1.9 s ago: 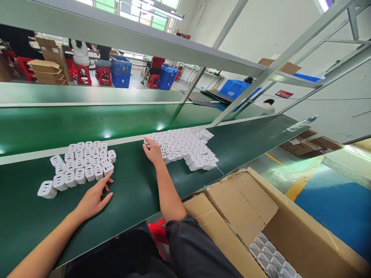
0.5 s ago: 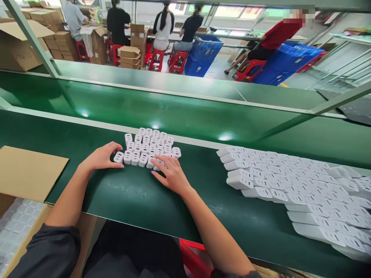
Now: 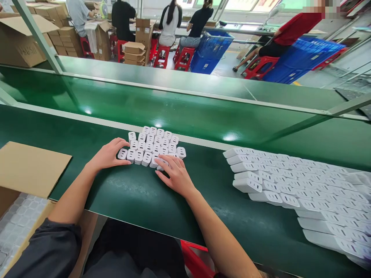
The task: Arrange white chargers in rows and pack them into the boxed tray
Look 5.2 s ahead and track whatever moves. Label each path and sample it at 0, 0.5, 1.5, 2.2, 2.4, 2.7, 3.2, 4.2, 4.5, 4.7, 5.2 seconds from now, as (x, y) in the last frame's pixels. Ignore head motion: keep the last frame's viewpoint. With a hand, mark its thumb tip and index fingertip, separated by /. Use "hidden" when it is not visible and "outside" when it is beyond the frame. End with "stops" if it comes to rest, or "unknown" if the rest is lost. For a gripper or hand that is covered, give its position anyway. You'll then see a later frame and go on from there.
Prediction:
white charger: (122, 154) (131, 158) (133, 157) (121, 152) (121, 152) (121, 152) (121, 152) (126, 154) (120, 166) (120, 166) (118, 155)
white charger: (131, 155) (139, 157) (140, 157) hidden hidden hidden hidden (133, 156) (125, 155) stops
white charger: (139, 157) (139, 157) (139, 157) (148, 160) (146, 159) (147, 159) (145, 159) (142, 158) stops
white charger: (147, 158) (155, 161) (156, 161) (152, 160) (150, 160) (149, 160) (149, 160) (140, 158) stops
white charger: (154, 161) (158, 161) (164, 162) (159, 169) (155, 172) (154, 168) (148, 161) stops
white charger: hidden hidden (172, 164) hidden hidden hidden (172, 165) (163, 166) (155, 163) stops
left hand: (130, 162)/(129, 148) (137, 163)/(140, 152) (141, 162)/(144, 151) (146, 169)/(152, 160) (144, 168)/(150, 161) (145, 169)/(152, 160) (143, 169)/(150, 160) (133, 153)/(134, 147) (125, 145)/(123, 144) (125, 154)/(118, 152) (118, 158)/(117, 150)
right hand: (158, 169)/(155, 160) (155, 173)/(151, 162) (162, 167)/(164, 155) (157, 173)/(157, 169) (161, 173)/(152, 171) (159, 172)/(154, 170) (185, 167)/(175, 160) (168, 165)/(167, 164) (164, 167)/(160, 162) stops

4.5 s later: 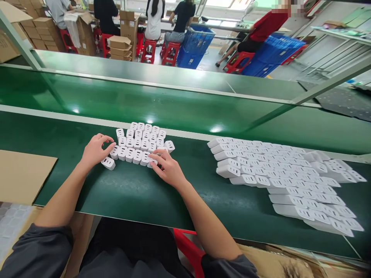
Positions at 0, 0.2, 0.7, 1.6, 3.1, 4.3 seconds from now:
white charger: (108, 163) (108, 163) (106, 154) (111, 160) (122, 180) (122, 180)
white charger: (114, 153) (115, 152) (115, 151) (118, 158) (133, 181) (131, 179)
white charger: (122, 153) (122, 153) (122, 153) (126, 162) (142, 181) (142, 181)
white charger: (129, 154) (129, 154) (129, 154) (134, 161) (150, 180) (150, 180)
white charger: (137, 157) (137, 157) (137, 157) (142, 163) (161, 182) (161, 182)
white charger: (144, 158) (144, 158) (144, 158) (149, 165) (169, 183) (169, 182)
white charger: (152, 161) (152, 161) (152, 161) (157, 167) (178, 186) (179, 184)
left hand: (113, 143)/(111, 142) (114, 152)/(107, 151) (107, 156)/(105, 149) (121, 152)/(120, 153) (135, 175)/(135, 176) (139, 174)/(137, 171)
right hand: (153, 162)/(149, 157) (152, 162)/(149, 157) (152, 162)/(149, 157) (155, 168)/(149, 160) (169, 181)/(160, 168) (163, 176)/(158, 171)

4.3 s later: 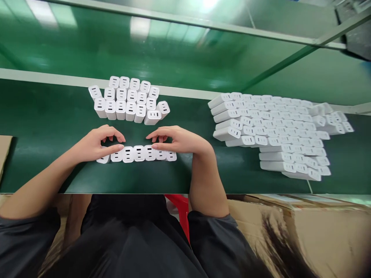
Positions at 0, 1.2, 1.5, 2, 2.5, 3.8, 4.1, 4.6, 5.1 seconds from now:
white charger: (128, 154) (124, 142) (120, 136) (143, 133) (145, 148) (146, 143) (187, 115) (204, 96) hidden
white charger: (139, 153) (139, 153) (139, 153) (139, 153) (139, 153) (139, 153) (139, 153) (139, 153) (131, 154)
white charger: (150, 153) (150, 139) (157, 135) (172, 136) (178, 144) hidden hidden hidden hidden
white charger: (161, 154) (161, 154) (161, 154) (161, 154) (161, 154) (155, 146) hidden hidden hidden
left hand: (124, 148)/(123, 143) (126, 137)/(121, 136) (122, 131)/(116, 130) (148, 128)/(141, 129) (151, 144)/(143, 142) (106, 118)/(104, 117) (105, 120)/(104, 119) (107, 126)/(109, 123) (104, 168)/(115, 139)
right hand: (153, 147)/(147, 140) (149, 135)/(145, 134) (158, 130)/(152, 131) (173, 132)/(165, 132) (176, 139)/(168, 136) (142, 149)/(148, 131) (184, 115)/(194, 106) (208, 95)/(218, 88) (135, 151)/(131, 135)

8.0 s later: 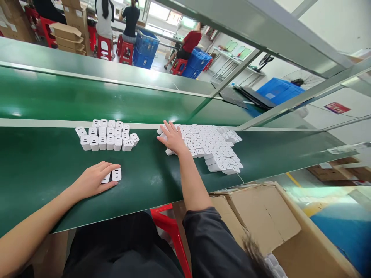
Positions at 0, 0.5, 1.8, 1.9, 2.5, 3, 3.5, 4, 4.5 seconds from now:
white charger: (106, 178) (105, 179) (87, 178) (83, 185) stops
white charger: (117, 175) (117, 175) (97, 179) stops
white charger: (86, 143) (86, 143) (86, 143) (86, 143) (86, 143) (86, 145) (86, 150) (86, 155) (86, 161)
white charger: (94, 143) (94, 143) (94, 143) (94, 143) (94, 143) (94, 143) (94, 146) (93, 153) (91, 157)
white charger: (128, 145) (128, 145) (125, 153) (123, 155) (122, 156) (133, 156) hidden hidden hidden
white charger: (134, 139) (134, 139) (134, 139) (134, 139) (134, 139) (134, 139) (134, 139) (134, 139) (126, 139)
white charger: hidden (161, 131) (134, 150) (133, 153) (128, 152) (136, 160) hidden hidden hidden
left hand: (117, 181)/(119, 168) (117, 181)/(120, 168) (100, 184)/(102, 174) (100, 178)/(103, 169) (95, 166)/(107, 161) (83, 146)/(84, 143) (90, 153)/(97, 146) (95, 158)/(93, 155) (94, 163)/(98, 150)
right hand: (159, 138)/(160, 128) (157, 135)/(156, 127) (131, 157)/(128, 145) (131, 159)/(126, 149) (120, 157)/(124, 143) (139, 162)/(125, 151) (115, 156)/(109, 145) (118, 157)/(112, 150) (125, 149)/(121, 141)

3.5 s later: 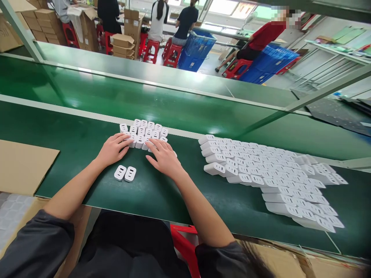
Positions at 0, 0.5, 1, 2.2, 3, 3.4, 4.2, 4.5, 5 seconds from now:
white charger: (124, 144) (124, 149) (123, 154) (120, 152) (127, 151) (125, 152) hidden hidden hidden
white charger: (132, 141) (130, 148) (129, 151) (130, 151) (136, 151) (134, 151) (131, 153) stops
white charger: (140, 142) (140, 142) (140, 142) (140, 142) (141, 140) (145, 151) (138, 154) stops
white charger: (146, 144) (149, 147) (150, 147) (144, 156) hidden hidden (148, 154) stops
white charger: (155, 146) (156, 147) (158, 148) hidden hidden hidden (155, 154) (155, 155) (153, 157)
white charger: (163, 141) (163, 141) (165, 142) (157, 146) (158, 146) hidden hidden hidden hidden
left hand: (127, 147)/(133, 142) (131, 153)/(129, 150) (130, 157)/(135, 146) (128, 159)/(131, 139) (134, 155)/(135, 143) (136, 157)/(136, 147) (135, 159)/(140, 149) (137, 160)/(145, 150) (133, 159)/(141, 148)
right hand: (148, 156)/(144, 144) (152, 158)/(146, 149) (160, 151)/(157, 142) (149, 158)/(141, 154) (139, 154)/(136, 143) (150, 154)/(143, 154) (159, 156)/(150, 148) (163, 156)/(155, 150) (167, 159)/(164, 147)

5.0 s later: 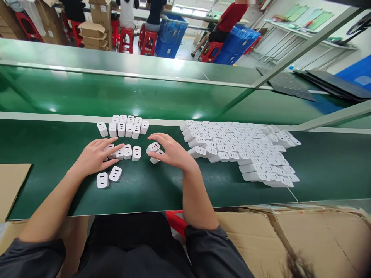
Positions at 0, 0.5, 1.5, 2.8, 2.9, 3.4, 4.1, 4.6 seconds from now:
white charger: hidden (104, 155) hidden (97, 156) (97, 156) (96, 155) stops
white charger: (119, 153) (120, 153) (112, 156) (115, 157) (116, 157) (115, 155) stops
white charger: (136, 153) (136, 154) (129, 157) (132, 157) (133, 157) (132, 154) stops
white charger: (153, 148) (145, 155) hidden (147, 158) (148, 157) (148, 153) stops
left hand: (117, 159)/(123, 145) (116, 160)/(118, 145) (120, 162)/(120, 148) (106, 163)/(106, 150) (106, 163)/(107, 150) (107, 162)/(106, 150) stops
right hand: (150, 153)/(145, 141) (147, 161)/(138, 147) (126, 162)/(126, 150) (147, 163)/(145, 154) (147, 163)/(145, 153) (147, 160)/(143, 148) (147, 160)/(141, 145) (150, 163)/(143, 144)

